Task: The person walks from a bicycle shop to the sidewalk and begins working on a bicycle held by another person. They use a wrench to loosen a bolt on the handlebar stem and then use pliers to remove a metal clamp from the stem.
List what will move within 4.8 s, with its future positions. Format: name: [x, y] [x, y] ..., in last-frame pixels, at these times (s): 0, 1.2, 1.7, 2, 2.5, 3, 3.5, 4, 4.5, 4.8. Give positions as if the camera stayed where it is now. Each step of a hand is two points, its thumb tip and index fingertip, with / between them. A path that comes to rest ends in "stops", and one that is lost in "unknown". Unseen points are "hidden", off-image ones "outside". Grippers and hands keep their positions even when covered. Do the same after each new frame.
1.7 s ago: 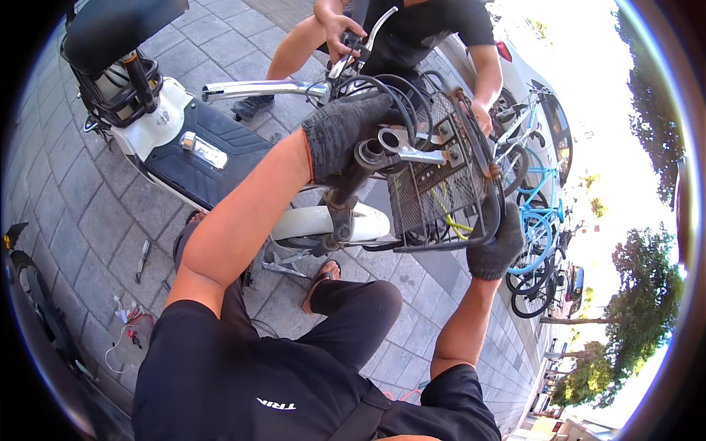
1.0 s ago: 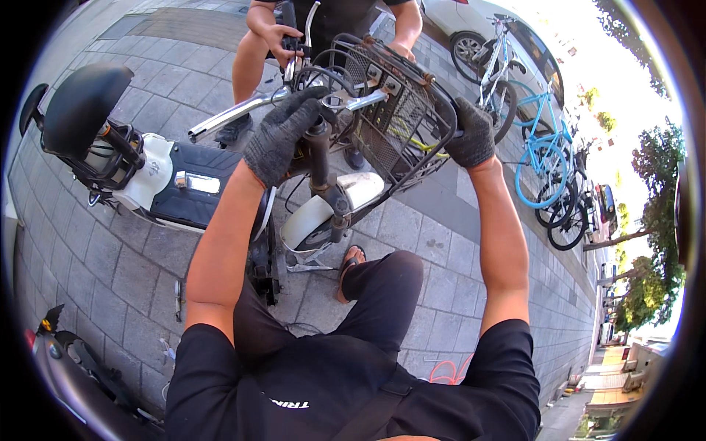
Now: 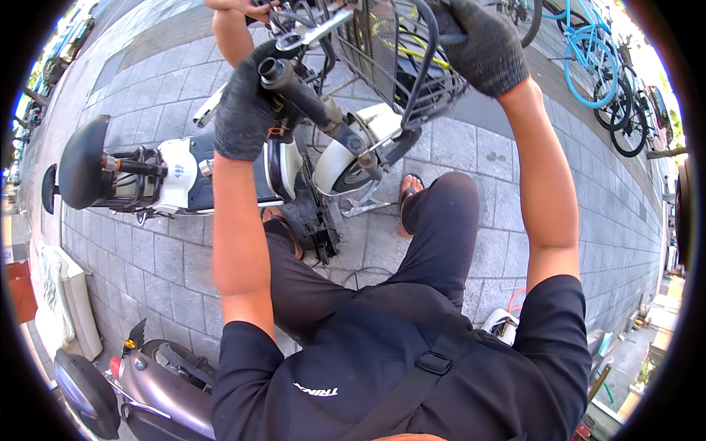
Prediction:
black wire basket: [395, 55] [395, 46] [399, 46] [404, 37] [424, 31] [433, 30] [438, 27] [452, 33] stops
left hand: [249, 60]/[274, 47] [291, 52]/[281, 56] [295, 52]/[284, 54] [295, 61]/[287, 53] [295, 67]/[291, 35] [296, 65]/[295, 45] [300, 61]/[300, 50] [306, 74]/[294, 58] [303, 82]/[293, 58] [298, 86]/[290, 60]
right hand: [438, 17]/[442, 11] outside outside unknown

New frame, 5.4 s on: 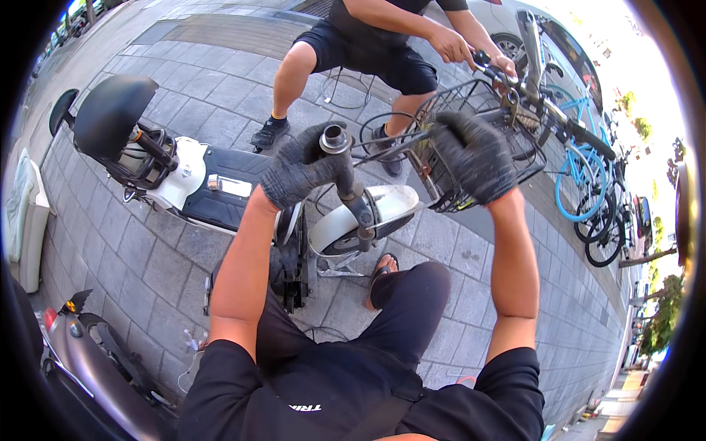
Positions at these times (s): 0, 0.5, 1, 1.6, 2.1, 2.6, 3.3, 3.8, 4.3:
left hand: [347, 165]/[347, 130] [358, 179]/[355, 159] [357, 175]/[350, 157] [347, 179]/[340, 156] [340, 173]/[329, 154] [326, 161]/[315, 150] [271, 114]/[313, 137] [265, 122]/[303, 142] [264, 118]/[296, 140]
right hand: [441, 134]/[445, 122] [324, 158]/[359, 139] [321, 150]/[351, 130] [322, 144]/[351, 127] [337, 130]/[338, 124] [413, 199]/[414, 204] [417, 198]/[414, 204] [408, 207]/[404, 209] [374, 240]/[363, 224]

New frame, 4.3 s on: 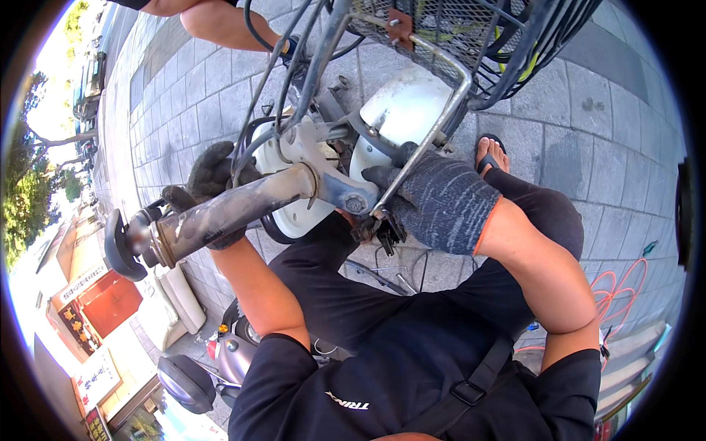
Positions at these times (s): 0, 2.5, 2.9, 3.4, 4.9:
small metal ring nut: [158, 245] hidden hidden [536, 190] hidden
left hand: [158, 200]/[223, 145] [217, 214]/[192, 172] [229, 178]/[221, 154] [168, 233]/[214, 175] [224, 313]/[222, 302]
right hand: [405, 207]/[382, 182] [117, 316]/[97, 296] [564, 162]/[579, 157] [544, 197]/[553, 194] [474, 241]/[471, 215]

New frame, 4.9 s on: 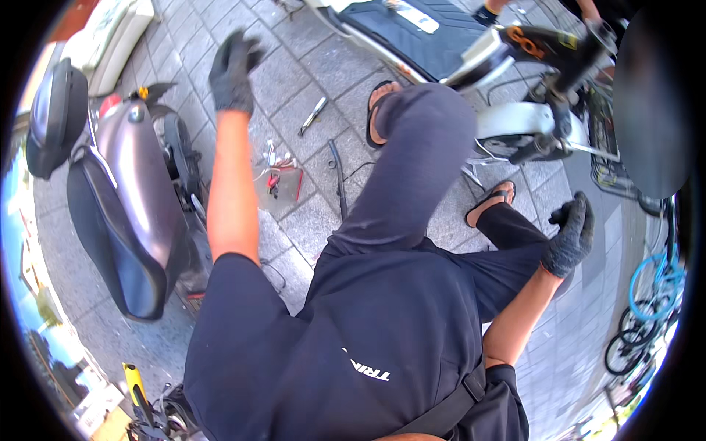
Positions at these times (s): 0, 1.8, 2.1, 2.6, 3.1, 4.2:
orange-handled hook wrench: [450, 265] [450, 265] [450, 265] [450, 264] [456, 265] [562, 174]
left hand: [244, 42]/[248, 35] [362, 161]/[358, 160] [325, 140]/[323, 139] [293, 128]/[290, 129] [282, 134]/[280, 134] [561, 41]/[555, 60]
right hand: [580, 201]/[576, 192] [586, 244]/[590, 236] [497, 250]/[497, 245] [453, 267]/[451, 271] [449, 262]/[446, 263] [546, 161]/[528, 159]

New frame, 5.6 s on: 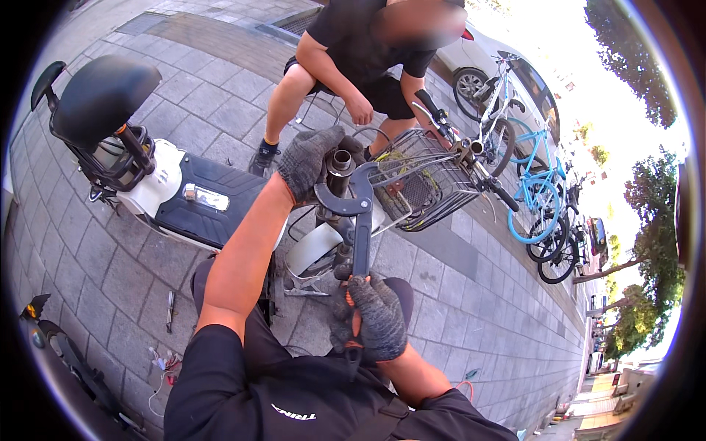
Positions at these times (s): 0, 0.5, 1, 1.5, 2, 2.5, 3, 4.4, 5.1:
orange-handled hook wrench: [362, 248] [384, 251] [395, 246] [417, 226] [425, 218] [427, 176] [408, 145] [415, 168] [414, 169]
left hand: [340, 139]/[355, 148] [340, 108]/[366, 119] [349, 106]/[363, 116] [360, 121]/[369, 128] [356, 124]/[366, 140] [338, 120]/[348, 132] [345, 165]/[324, 132] [354, 186]/[337, 146] [363, 195]/[331, 161]
right hand: [353, 283]/[342, 278] [373, 279]/[350, 282] [390, 273]/[369, 276] [450, 248]/[428, 240] [476, 277]/[475, 264] [507, 189]/[505, 178] [484, 127]/[480, 131] [494, 162]/[494, 175] [498, 170]/[494, 174]

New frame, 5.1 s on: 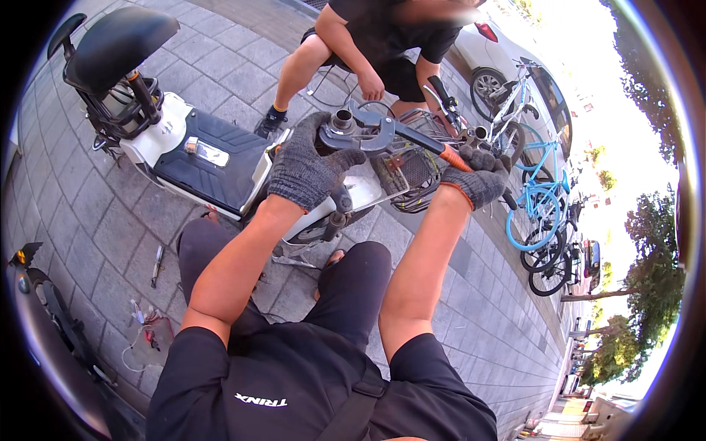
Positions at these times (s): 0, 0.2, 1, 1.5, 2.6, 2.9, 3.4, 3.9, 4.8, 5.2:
orange-handled hook wrench: [414, 138] [410, 140] [410, 138] [409, 136] [406, 149] [405, 184] [403, 177] [412, 154] [412, 184] [414, 181]
left hand: [360, 159]/[333, 123] [354, 156]/[328, 114] [329, 87]/[338, 87] [318, 94]/[329, 89] [325, 68]/[351, 83] [363, 71]/[376, 95] [359, 76]/[365, 105] [342, 76]/[353, 99] [305, 84]/[333, 107] [324, 105]/[330, 94]
right hand: [501, 159]/[496, 162] [496, 162]/[487, 170] [494, 158]/[482, 175] [487, 150]/[486, 152] [488, 184]/[487, 185] [467, 255]/[469, 248] [469, 254]/[465, 249] [485, 195]/[490, 194] [460, 261]/[450, 264] [463, 268]/[450, 270]

